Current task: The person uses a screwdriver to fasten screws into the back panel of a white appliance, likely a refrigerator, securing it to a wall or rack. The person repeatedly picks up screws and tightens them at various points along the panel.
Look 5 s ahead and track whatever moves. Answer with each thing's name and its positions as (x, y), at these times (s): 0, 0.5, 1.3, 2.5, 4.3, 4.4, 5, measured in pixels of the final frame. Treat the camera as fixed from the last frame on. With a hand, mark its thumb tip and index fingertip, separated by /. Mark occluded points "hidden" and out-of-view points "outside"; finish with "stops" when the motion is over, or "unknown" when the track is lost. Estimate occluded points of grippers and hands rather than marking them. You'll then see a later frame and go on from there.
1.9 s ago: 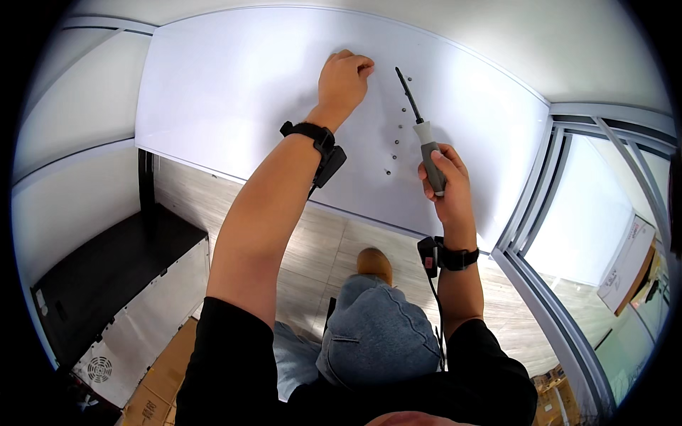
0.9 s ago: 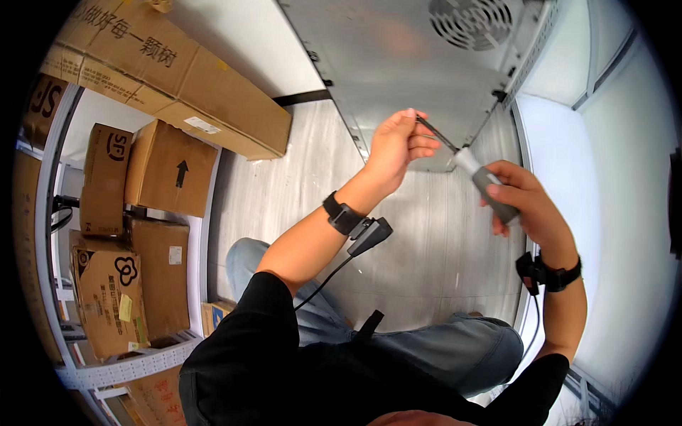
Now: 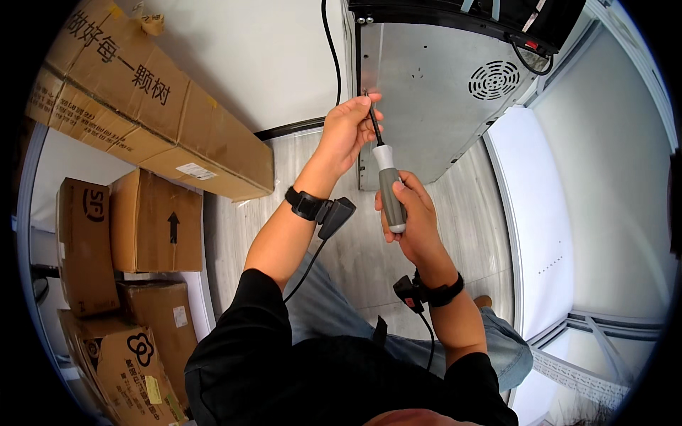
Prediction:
gray-handled screwdriver: (384, 158) (390, 163) (383, 162) (377, 171) (482, 220) (518, 230) (544, 268)
small metal screw: hidden (371, 94) (371, 94) (373, 92) (443, 158) (483, 173) (547, 230)
left hand: (364, 98)/(379, 99) (369, 101)/(384, 102) (370, 100)/(383, 102) (384, 118)/(385, 107) (439, 147)/(449, 154) (479, 162)/(486, 168) (546, 227)/(546, 230)
right hand: (398, 183)/(384, 177) (408, 188)/(388, 184) (392, 191)/(381, 186) (358, 203)/(367, 187) (498, 242)/(487, 235) (532, 246)/(522, 246) (551, 277)/(543, 277)

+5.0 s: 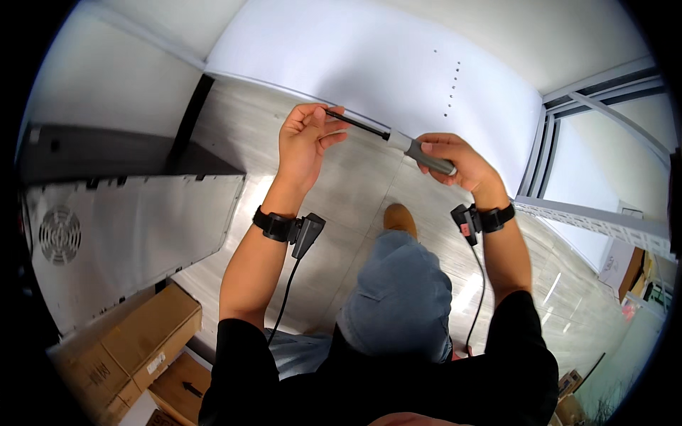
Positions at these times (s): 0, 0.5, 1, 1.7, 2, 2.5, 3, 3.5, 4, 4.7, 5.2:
gray-handled screwdriver: (399, 141) (451, 113) (464, 112) (460, 111) (453, 107) (239, 138) (163, 353) (168, 370) (171, 372) (166, 384) (175, 380)
small metal screw: (324, 111) (416, 69) (421, 66) (427, 63) (426, 63) hidden hidden hidden hidden hidden hidden
small metal screw: hidden hidden hidden hidden hidden hidden hidden hidden hidden (118, 347) (117, 332)
left hand: (320, 108)/(328, 108) (413, 65)/(413, 71) (404, 50)/(406, 53) (422, 67)/(424, 64) (411, 64)/(409, 61) (176, 151)/(194, 137) (128, 338)/(128, 321) (124, 343)/(121, 327) (126, 344)/(126, 330) (124, 355)/(126, 342) (159, 377)/(145, 348)
right hand: (424, 142)/(415, 150) (469, 117)/(455, 126) (480, 116)/(467, 125) (470, 119)/(461, 124) (464, 115)/(454, 120) (252, 131)/(264, 137) (170, 376)/(186, 362) (180, 390)/(191, 385) (182, 390)/(193, 389) (176, 406)/(187, 401) (187, 401)/(194, 382)

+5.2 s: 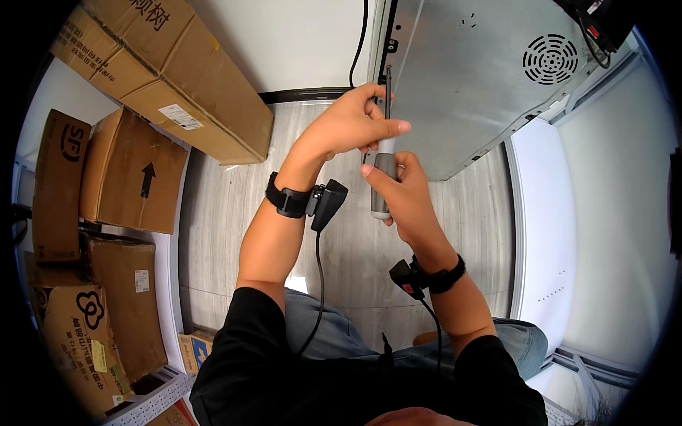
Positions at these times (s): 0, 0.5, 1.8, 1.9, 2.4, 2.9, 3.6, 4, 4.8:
gray-handled screwdriver: (386, 145) (378, 146) (382, 150) (381, 149) (381, 151) (384, 153) (411, 177) (536, 198) (538, 319)
small metal screw: (389, 67) (388, 67) (388, 68) (388, 68) (390, 67) (389, 68) (392, 102) (496, 128) (554, 256)
left hand: (404, 127)/(389, 103) (388, 132)/(391, 98) (396, 138)/(391, 105) (398, 138)/(392, 106) (389, 136)/(389, 103) (400, 139)/(393, 106) (387, 90)/(399, 91) (498, 117)/(502, 127) (555, 254)/(553, 254)
right hand: (370, 163)/(380, 166) (373, 184)/(359, 169) (375, 198)/(365, 171) (372, 198)/(368, 170) (374, 199)/(364, 169) (361, 199)/(367, 173) (404, 228)/(402, 202) (547, 223)/(542, 220) (541, 330)/(531, 327)

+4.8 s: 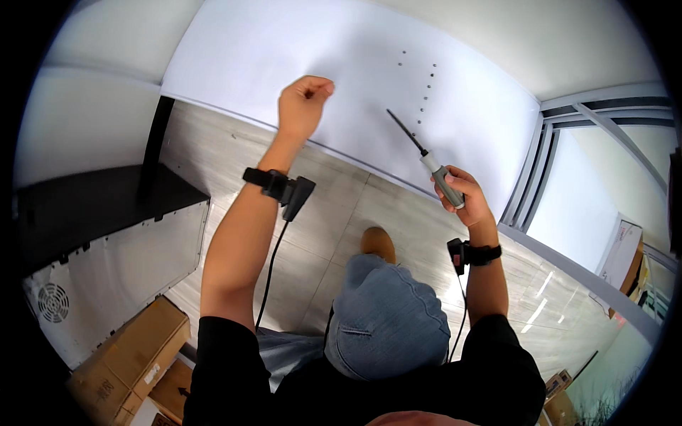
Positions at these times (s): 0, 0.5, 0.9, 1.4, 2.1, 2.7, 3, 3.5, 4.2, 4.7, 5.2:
gray-handled screwdriver: (430, 163) (450, 145) (452, 143) (310, 192) (200, 350) (209, 337) (206, 338) (208, 338) (211, 337) (213, 339) (216, 333)
small metal screw: (331, 86) (383, 85) (480, 200) stops
small metal screw: hidden hidden hidden hidden hidden (166, 310) (166, 310) (166, 310) (169, 301) (169, 304) (170, 296)
left hand: (327, 84)/(329, 85) (390, 78)/(389, 76) (389, 83)/(388, 75) (221, 207)/(224, 209) (166, 321)/(171, 313) (170, 312)/(175, 304) (169, 313)/(174, 305) (170, 314)/(175, 306) (179, 320)/(182, 312) (180, 318)/(181, 310) (187, 318)/(181, 307)
right hand: (450, 174)/(437, 179) (459, 159)/(454, 166) (458, 158)/(454, 163) (337, 212)/(345, 206) (210, 358)/(221, 355) (218, 352)/(223, 347) (215, 355)/(220, 350) (218, 355)/(222, 351) (219, 353)/(225, 342) (228, 358)/(219, 344) (232, 354)/(228, 338)

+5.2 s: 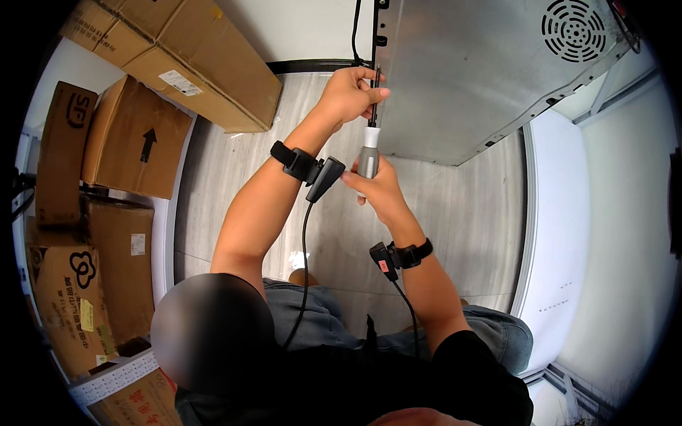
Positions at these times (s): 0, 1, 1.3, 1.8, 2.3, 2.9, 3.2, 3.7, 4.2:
gray-handled screwdriver: (371, 137) (375, 140) (376, 140) (376, 147) (477, 164) (575, 271) (546, 300) (531, 308) (548, 274)
small metal screw: (378, 67) (383, 71) (382, 70) (384, 77) (460, 91) (578, 225) (551, 267) (545, 279) (560, 286)
left hand: (386, 91)/(381, 83) (387, 92)/(386, 83) (389, 95)/(384, 86) (384, 74)/(387, 87) (447, 79)/(454, 90) (562, 210)/(557, 213) (536, 261)/(535, 259) (530, 273)/(532, 272) (546, 232)/(544, 234)
right hand: (346, 175)/(353, 160) (365, 180)/(364, 156) (360, 180)/(365, 158) (372, 181)/(365, 161) (492, 191)/(480, 187) (584, 281)/(574, 285) (546, 311)/(541, 308) (531, 317)/(527, 313) (551, 285)/(545, 282)

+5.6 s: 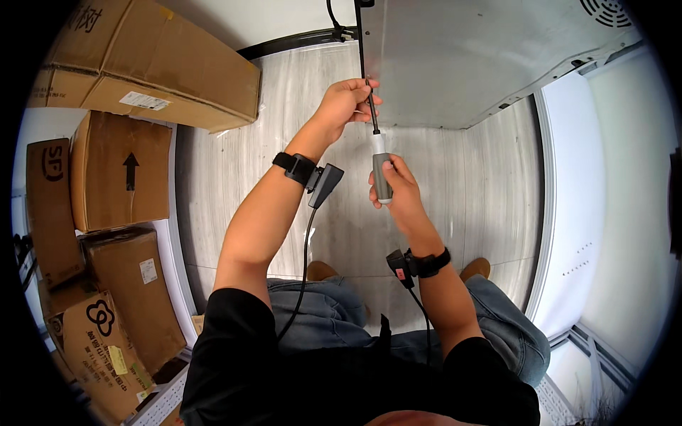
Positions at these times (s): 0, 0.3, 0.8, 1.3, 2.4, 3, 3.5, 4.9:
small metal screw: (367, 80) (367, 80) (367, 80) (367, 80) (384, 76) stops
left hand: (368, 85)/(379, 87) (368, 86)/(378, 87) (370, 85)/(380, 87) (373, 86)/(381, 89) (393, 98)/(384, 91) (391, 95)/(386, 89) stops
right hand: (387, 162)/(375, 159) (383, 162)/(371, 160) (389, 162)/(371, 161) (382, 161)/(373, 162) (368, 170)/(372, 160) (372, 178)/(373, 162) (384, 179)/(376, 156) (374, 179)/(380, 163)

